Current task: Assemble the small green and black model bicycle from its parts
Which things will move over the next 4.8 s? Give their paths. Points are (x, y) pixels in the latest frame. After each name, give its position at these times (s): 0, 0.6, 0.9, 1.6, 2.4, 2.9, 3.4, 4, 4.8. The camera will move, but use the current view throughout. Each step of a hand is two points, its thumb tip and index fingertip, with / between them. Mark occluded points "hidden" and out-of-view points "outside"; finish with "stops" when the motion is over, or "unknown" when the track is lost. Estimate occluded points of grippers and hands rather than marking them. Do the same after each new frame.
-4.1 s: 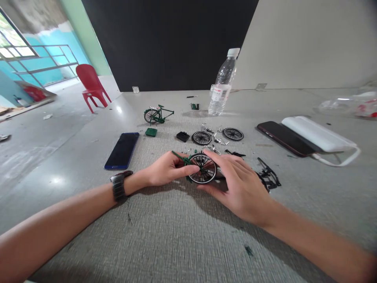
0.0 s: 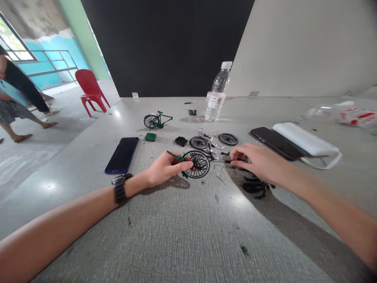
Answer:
green model bicycle frame with spoked wheel: (193, 164) (181, 144) (174, 141) (176, 141) (176, 140) (176, 141) (172, 142) (160, 139) (163, 140)
small black curved mudguard: (234, 162) (220, 165) (221, 164) hidden hidden hidden hidden hidden hidden
left hand: (194, 165)/(186, 173) (182, 141)/(169, 155) (179, 137)/(167, 151) (177, 138)/(170, 151) (178, 138)/(172, 151) (179, 139)/(172, 152) (174, 139)/(167, 149) (161, 135)/(152, 147) (165, 137)/(154, 147)
right hand: (229, 161)/(235, 162) (218, 164)/(218, 169) (214, 162)/(210, 164) (194, 157)/(186, 160) (191, 158)/(183, 158) (191, 158)/(185, 159) unknown

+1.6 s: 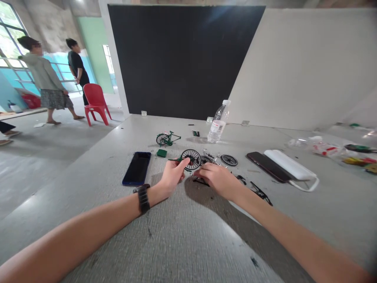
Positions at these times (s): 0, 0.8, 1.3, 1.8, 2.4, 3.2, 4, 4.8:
green model bicycle frame with spoked wheel: (189, 160) (189, 159) (189, 160) (186, 160) (176, 157) (178, 158) stops
left hand: (191, 157)/(183, 168) (192, 157)/(184, 168) (193, 159)/(184, 169) (189, 158)/(180, 166) (178, 154)/(168, 163) (180, 156)/(169, 164) (181, 156)/(173, 163) (182, 156)/(173, 164)

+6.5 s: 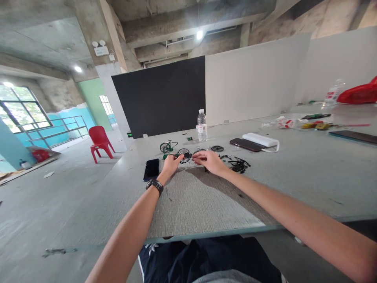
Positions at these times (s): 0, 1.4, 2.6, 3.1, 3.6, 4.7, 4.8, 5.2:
green model bicycle frame with spoked wheel: (183, 156) (188, 160) (187, 157) (187, 156) (188, 155) stops
left hand: (183, 155)/(181, 162) (188, 159)/(184, 165) (189, 158)/(183, 164) (189, 156)/(185, 163) (189, 156)/(187, 162) (191, 158)/(191, 158) (191, 159)/(191, 157) (192, 159)/(192, 154)

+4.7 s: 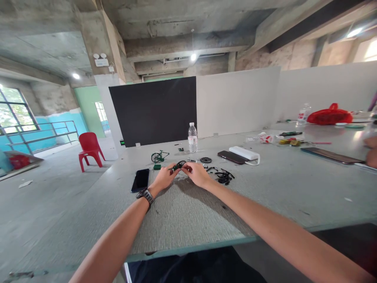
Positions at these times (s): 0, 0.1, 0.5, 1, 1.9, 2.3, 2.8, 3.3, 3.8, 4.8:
right hand: (182, 168)/(182, 171) (182, 168)/(183, 170) (182, 167)/(183, 169) (182, 167)/(184, 169) (185, 167)/(186, 170) (186, 166)/(190, 171) (186, 166)/(190, 171) (186, 166)/(190, 171) (188, 168)/(190, 172) (191, 172)/(189, 174)

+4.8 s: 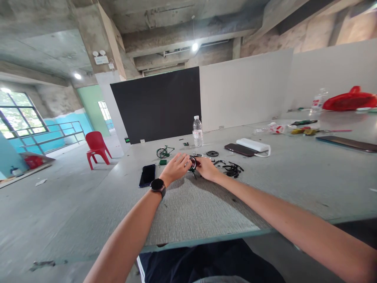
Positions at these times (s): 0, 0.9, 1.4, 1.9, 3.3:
left hand: (185, 165)/(190, 162) (186, 164)/(189, 160) (171, 155)/(175, 158) (184, 162)/(187, 158) (183, 164)/(189, 155)

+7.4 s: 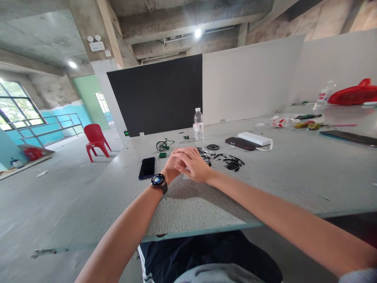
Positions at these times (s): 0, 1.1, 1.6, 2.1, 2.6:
right hand: (175, 167)/(171, 157) (189, 158)/(186, 155) (189, 158)/(186, 155) (189, 158)/(187, 155) (190, 160)/(189, 158)

